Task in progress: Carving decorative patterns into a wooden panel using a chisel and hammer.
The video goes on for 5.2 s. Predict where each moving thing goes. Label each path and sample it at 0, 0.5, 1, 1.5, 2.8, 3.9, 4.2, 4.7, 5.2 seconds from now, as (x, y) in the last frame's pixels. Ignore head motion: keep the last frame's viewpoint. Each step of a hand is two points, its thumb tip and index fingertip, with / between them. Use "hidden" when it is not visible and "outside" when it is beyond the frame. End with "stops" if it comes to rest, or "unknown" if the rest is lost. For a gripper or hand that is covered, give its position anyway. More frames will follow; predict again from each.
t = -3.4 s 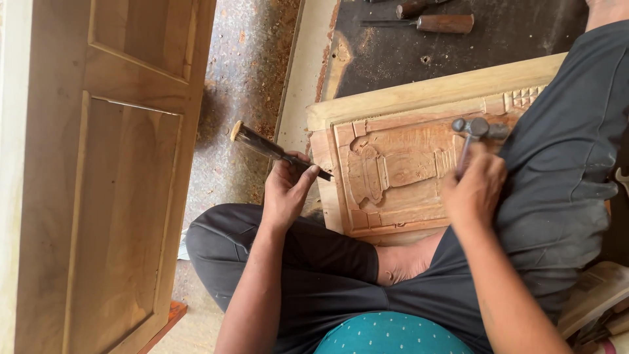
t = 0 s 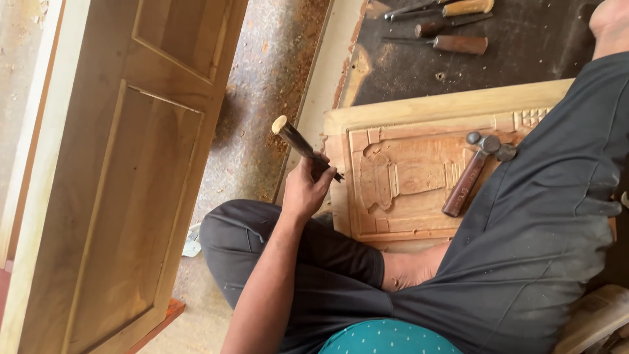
dark-handled chisel with a pale flattened end: (310, 152) (314, 155) (320, 157) (326, 155) (374, 132) (387, 130) (387, 133) (390, 143) (390, 141)
ball-peen hammer with a reddish-brown handle: (471, 174) (471, 174) (471, 174) (471, 174) (462, 145) (422, 94) (430, 83) (438, 84) (433, 99)
left hand: (333, 169)/(323, 160) (335, 171)/(326, 163) (341, 175)/(332, 165) (348, 173)/(339, 162) (383, 155)/(378, 147) (386, 158)/(385, 147) (385, 157)/(385, 145) (387, 167)/(385, 153) (387, 168)/(387, 151)

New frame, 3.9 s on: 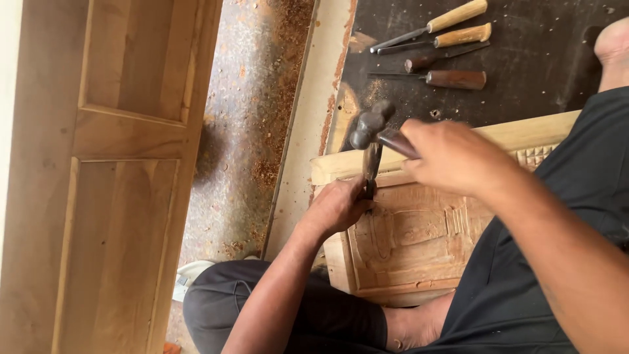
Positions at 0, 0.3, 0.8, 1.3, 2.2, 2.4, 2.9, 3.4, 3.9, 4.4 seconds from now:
dark-handled chisel with a pale flattened end: (371, 174) (371, 177) (374, 188) (374, 186) (365, 188) (366, 186) (365, 188) (366, 187) (366, 199) (360, 208)
ball-peen hammer with a reddish-brown handle: (405, 147) (413, 137) (422, 140) (416, 159) (421, 124) (397, 166) (408, 144) (428, 112) (394, 180) (388, 199)
left hand: (370, 205)/(369, 192) (369, 204)/(369, 191) (372, 214)/(370, 198) (372, 216)/(372, 197) (366, 215)/(364, 200) (367, 213)/(366, 198) (367, 215)/(367, 197) (367, 216)/(365, 201) (365, 225)/(364, 208) (364, 233)/(363, 215)
right hand: (412, 164)/(414, 153) (412, 151)/(421, 141) (418, 157)/(429, 151) (422, 171)/(429, 163) (405, 146)/(418, 141) (406, 172)/(409, 160) (408, 160)/(413, 145) (398, 140)/(417, 129) (404, 179)/(410, 170) (390, 208)/(399, 194)

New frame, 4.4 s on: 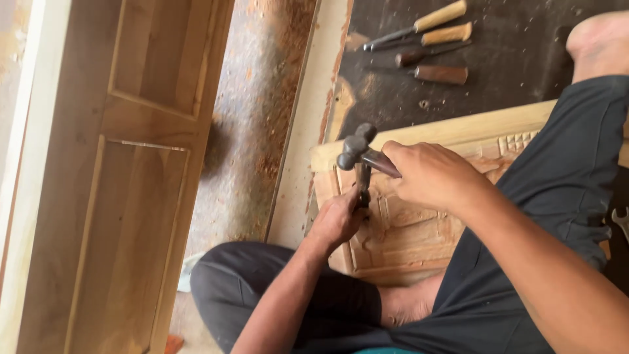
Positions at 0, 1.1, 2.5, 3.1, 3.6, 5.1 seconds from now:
dark-handled chisel with a pale flattened end: (363, 188) (366, 190) (361, 198) (363, 200) (356, 203) (350, 188)
ball-peen hammer with a reddish-brown handle: (389, 168) (388, 171) (386, 147) (398, 144) (377, 170) (429, 230)
left hand: (367, 210)/(366, 194) (367, 214)/(366, 192) (364, 218)/(360, 198) (367, 220)/(360, 208) (365, 224)/(360, 211) (360, 212)/(353, 198)
right hand: (391, 178)/(399, 166) (395, 168)/(404, 159) (387, 174)/(396, 154) (386, 147)/(398, 151) (379, 186)/(385, 175) (414, 237)/(428, 236)

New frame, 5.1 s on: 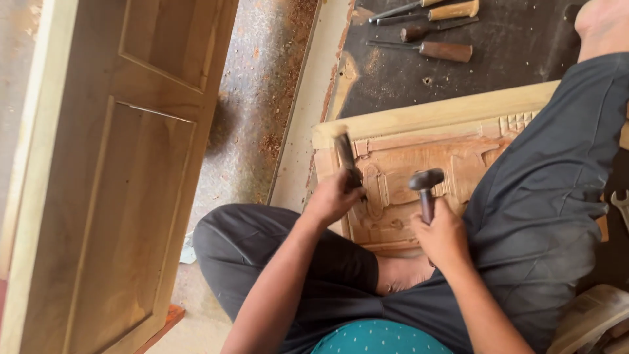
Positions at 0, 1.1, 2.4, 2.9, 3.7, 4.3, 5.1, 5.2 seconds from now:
dark-handled chisel with a pale flattened end: (351, 168) (358, 176) (357, 178) (359, 182) (345, 188) (297, 146) (299, 151) (300, 151)
ball-peen hammer with a reddish-brown handle: (428, 209) (384, 111) (376, 149) (373, 110) (395, 162) (457, 180) stops
left hand: (360, 191)/(354, 178) (365, 197)/(360, 184) (365, 203)/(362, 185) (365, 204)/(362, 190) (354, 207)/(352, 195) (326, 160)/(318, 150) (331, 166)/(321, 154) (330, 165)/(320, 153)
right hand: (414, 216)/(427, 215) (373, 129)/(391, 120) (383, 157)/(385, 148) (369, 136)/(377, 125) (386, 181)/(388, 166) (440, 187)/(469, 171) stops

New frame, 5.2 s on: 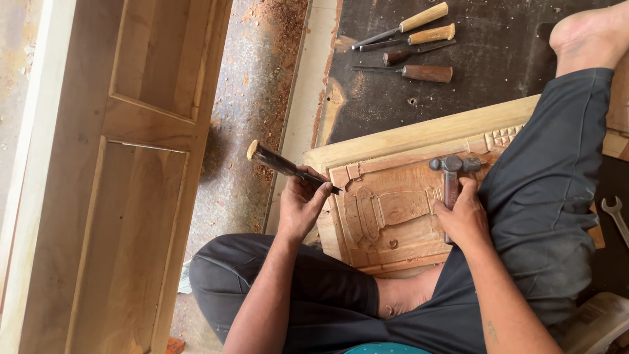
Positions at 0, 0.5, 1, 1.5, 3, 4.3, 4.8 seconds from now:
dark-handled chisel with a pale flattened end: (296, 171) (254, 177) (311, 175) (340, 160) (353, 161) (354, 164) (355, 168)
ball-peen hammer with a reddish-brown handle: (450, 193) (452, 193) (453, 193) (454, 195) (383, 96) (406, 76) (388, 103)
left hand: (328, 185)/(316, 172) (288, 174)/(276, 167) (335, 191)/(330, 182) (356, 181)/(349, 171) (362, 184)/(354, 176) (359, 190)/(357, 177) (359, 192)/(357, 179)
right hand: (435, 201)/(463, 179) (438, 202)/(466, 179) (438, 201)/(466, 179) (439, 203)/(467, 181) (378, 112)/(390, 99) (383, 98)/(398, 88) (384, 123)/(390, 109)

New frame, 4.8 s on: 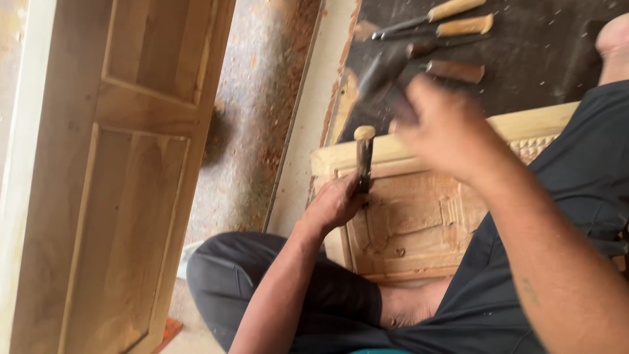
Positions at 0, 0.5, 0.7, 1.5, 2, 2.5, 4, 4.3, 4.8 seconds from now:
dark-handled chisel with a pale flattened end: (364, 171) (367, 172) (366, 176) (369, 175) (363, 176) (363, 183) (284, 205) (298, 202) (351, 178)
ball-peen hammer with a reddish-brown handle: (407, 108) (411, 109) (403, 127) (411, 114) (395, 151) (394, 147) (475, 201) (475, 201) (483, 205)
left hand: (366, 197)/(365, 183) (368, 200)/(366, 185) (367, 203)/(367, 187) (368, 201)/(368, 183) (366, 202)/(365, 185) (367, 206)/(362, 191) (317, 220)/(309, 210) (326, 217)/(317, 206) (362, 205)/(357, 190)
right hand: (401, 131)/(409, 115) (393, 131)/(404, 121) (404, 148)/(410, 136) (401, 129)/(412, 124) (406, 152)/(407, 139) (398, 169)/(402, 155) (459, 207)/(493, 187) (456, 212)/(496, 188) (469, 211)/(483, 199)

